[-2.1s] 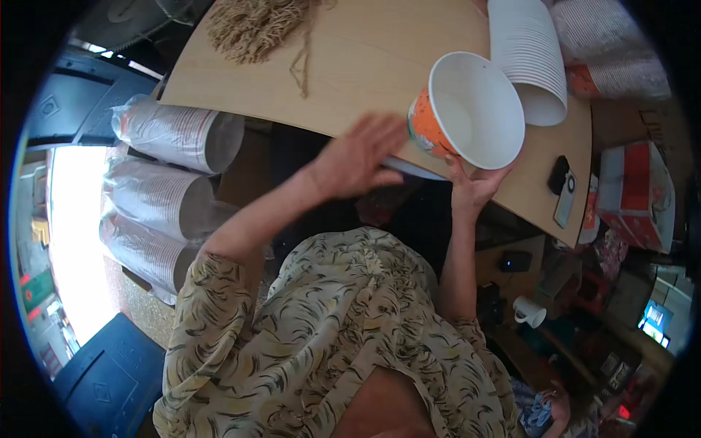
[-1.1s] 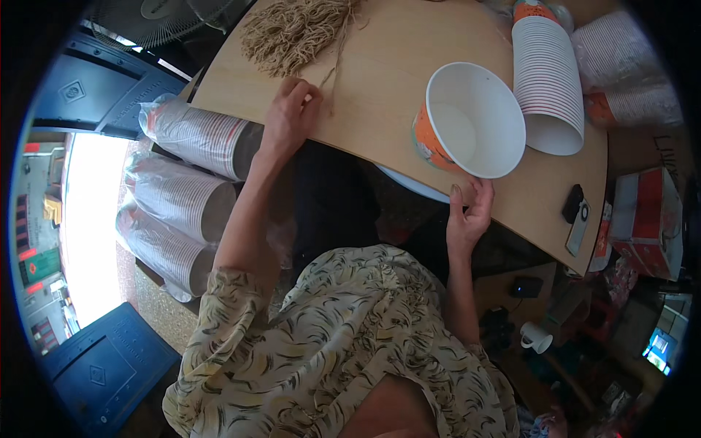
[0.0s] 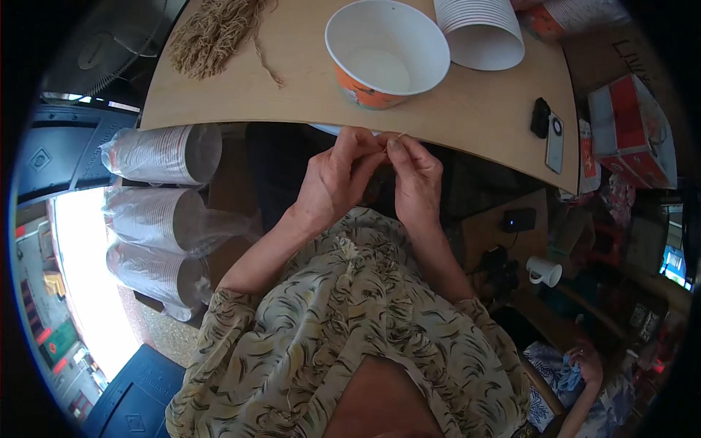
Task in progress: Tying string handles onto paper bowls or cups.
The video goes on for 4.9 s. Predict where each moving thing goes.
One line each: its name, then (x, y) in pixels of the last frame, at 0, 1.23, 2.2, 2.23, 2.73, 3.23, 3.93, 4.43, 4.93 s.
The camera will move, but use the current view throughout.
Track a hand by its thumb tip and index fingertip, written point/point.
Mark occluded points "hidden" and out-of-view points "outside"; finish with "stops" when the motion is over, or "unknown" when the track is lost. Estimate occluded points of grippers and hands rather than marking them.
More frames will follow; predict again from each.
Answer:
piece of tan twine: (389, 137) (393, 164) (400, 103) (399, 102) (401, 99) (397, 96) (425, 103) (426, 95) (414, 105)
left hand: (375, 158)/(368, 142) (390, 142)/(393, 141) (378, 83)/(378, 71) (378, 82)/(378, 71) (380, 80)/(378, 74) (383, 95)/(384, 86) (397, 106)/(407, 98) (385, 97)/(389, 91) (393, 105)/(390, 93)
right hand: (396, 139)/(378, 138) (404, 154)/(405, 156) (399, 114)/(406, 115) (399, 113)/(405, 114) (397, 108)/(405, 109) (396, 106)/(402, 106) (417, 106)/(424, 95) (434, 91)/(429, 90) (422, 100)/(422, 92)

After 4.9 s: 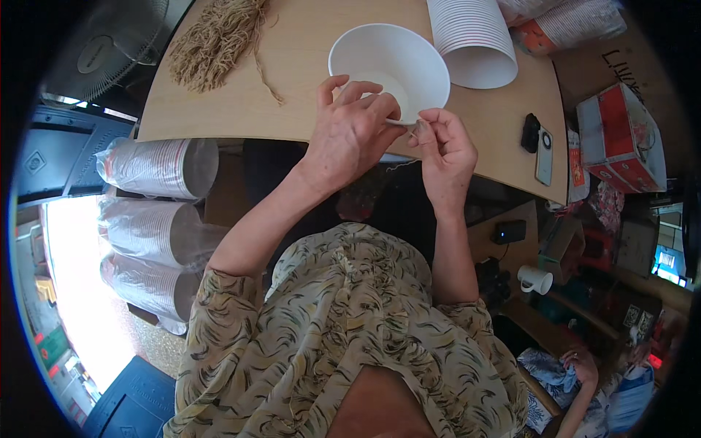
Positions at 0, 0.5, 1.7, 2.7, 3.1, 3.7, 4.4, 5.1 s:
orange paper bowl with white inside: (388, 79) (383, 85) (364, 75) (340, 64) stops
piece of tan twine: (414, 127) (413, 175) (400, 114) (471, 109) (461, 107) (447, 108) (441, 101) (419, 105)
left hand: (395, 127)/(392, 115) (398, 142)/(399, 136) (391, 122)/(389, 112) (450, 105)/(456, 94) (449, 110)/(443, 117) (451, 89)/(445, 112) (417, 109)/(426, 104) (406, 109)/(408, 91)
right hand: (422, 122)/(422, 115) (435, 123)/(434, 110) (443, 115)/(428, 111) (480, 110)/(472, 109) (479, 105)/(465, 109) (466, 114)/(466, 115) (452, 95)/(448, 99) (425, 96)/(423, 101)

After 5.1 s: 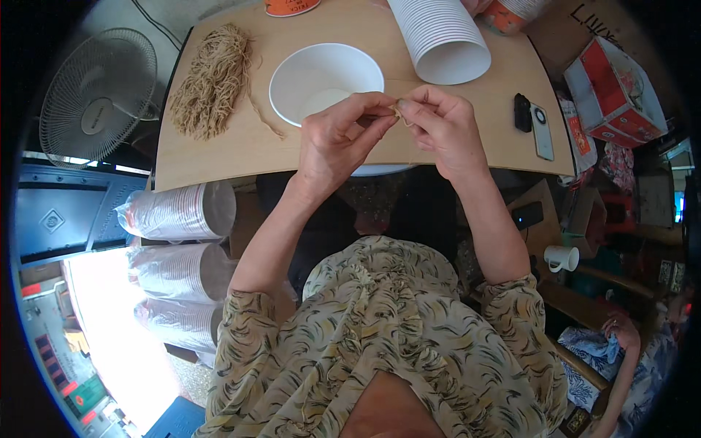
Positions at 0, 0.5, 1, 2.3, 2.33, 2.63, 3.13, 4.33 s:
piece of tan twine: (400, 113) (398, 112) (399, 124) (375, 111) (375, 111) stops
left hand: (390, 119)/(387, 102) (384, 123)/(385, 116) (381, 126)/(384, 117) (363, 107)/(367, 105) stops
right hand: (402, 103)/(403, 108) (403, 100)/(400, 101) (401, 107)/(401, 111) (382, 125)/(387, 110) (380, 126)/(386, 111) (377, 119)/(382, 109) (382, 115)/(385, 108) (382, 121)/(385, 111)

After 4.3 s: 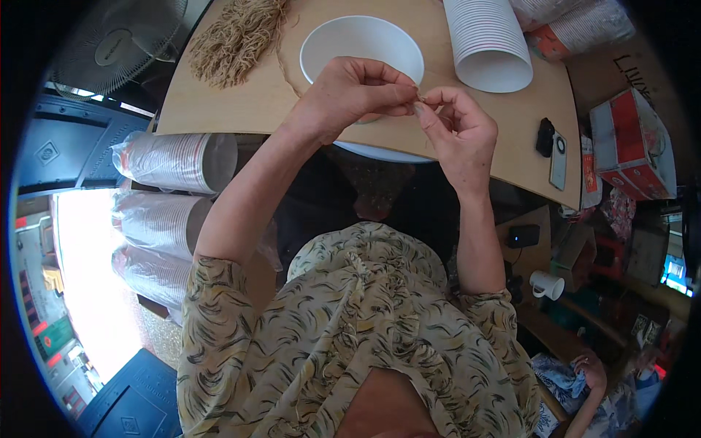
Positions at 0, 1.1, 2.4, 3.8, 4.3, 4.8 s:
left hand: (410, 89)/(412, 89) (410, 88)/(413, 93) (410, 92)/(415, 98) (413, 99)/(414, 103) (406, 106)/(412, 99) (400, 102)/(401, 96)
right hand: (418, 108)/(424, 99) (434, 99)/(428, 92) (422, 99)/(420, 96) (424, 104)/(422, 99) (421, 107)/(416, 102) (435, 104)/(425, 97)

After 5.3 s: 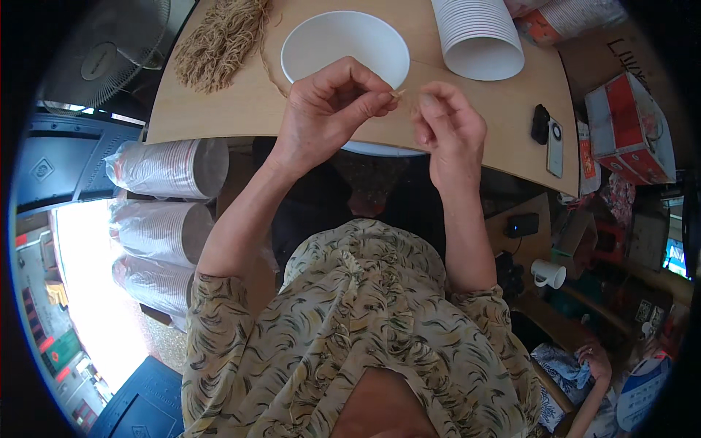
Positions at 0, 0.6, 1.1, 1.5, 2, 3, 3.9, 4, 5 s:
orange paper bowl with white inside: (345, 62) (345, 62) (345, 62) (345, 62) (345, 62) (350, 63) (348, 45) stops
piece of tan twine: (403, 97) (401, 101) (409, 98) (418, 96) (449, 102) (488, 122) (441, 51) (442, 50) (393, 135)
left hand: (385, 97)/(385, 94) (390, 106)/(393, 99) (391, 100)/(398, 90) (391, 99)/(403, 85) (424, 112)/(428, 98) (390, 107)/(392, 97) (411, 71)/(411, 42) (414, 77)/(413, 47) (393, 158)/(392, 152)
right hand: (423, 98)/(418, 95) (408, 108)/(407, 96) (420, 101)/(413, 96) (434, 96)/(429, 93) (459, 100)/(458, 94) (582, 169)/(566, 155) (495, 83)/(478, 81) (496, 79)/(481, 77) (398, 142)/(395, 131)

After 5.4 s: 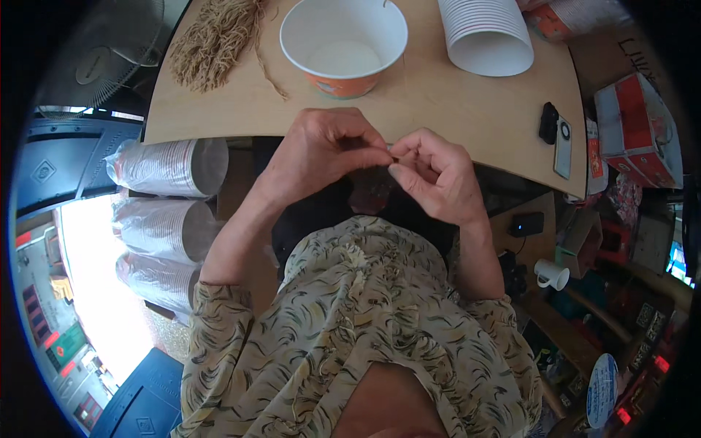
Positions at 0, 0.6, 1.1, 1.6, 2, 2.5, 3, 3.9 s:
orange paper bowl with white inside: (344, 44) (344, 44) (344, 44) (334, 60) (338, 60) (344, 63) (343, 59) (346, 57)
piece of tan twine: (392, 151) (386, 149) (385, 99) (384, 36) (360, 63) (371, 64) (401, 31) (394, 43)
left hand: (383, 158)/(376, 153) (376, 156)/(373, 150) (287, 61)/(300, 44) (305, 57)/(304, 45) (325, 64)/(322, 49) (336, 71)/(333, 58) (359, 96)/(364, 83) (376, 99)/(380, 92)
right hand: (394, 170)/(395, 157) (393, 161)/(394, 158) (549, 18)/(553, 1) (365, 77)/(370, 72) (356, 74)/(364, 76) (365, 77)/(376, 80) (380, 92)/(388, 93) (396, 93)/(400, 80)

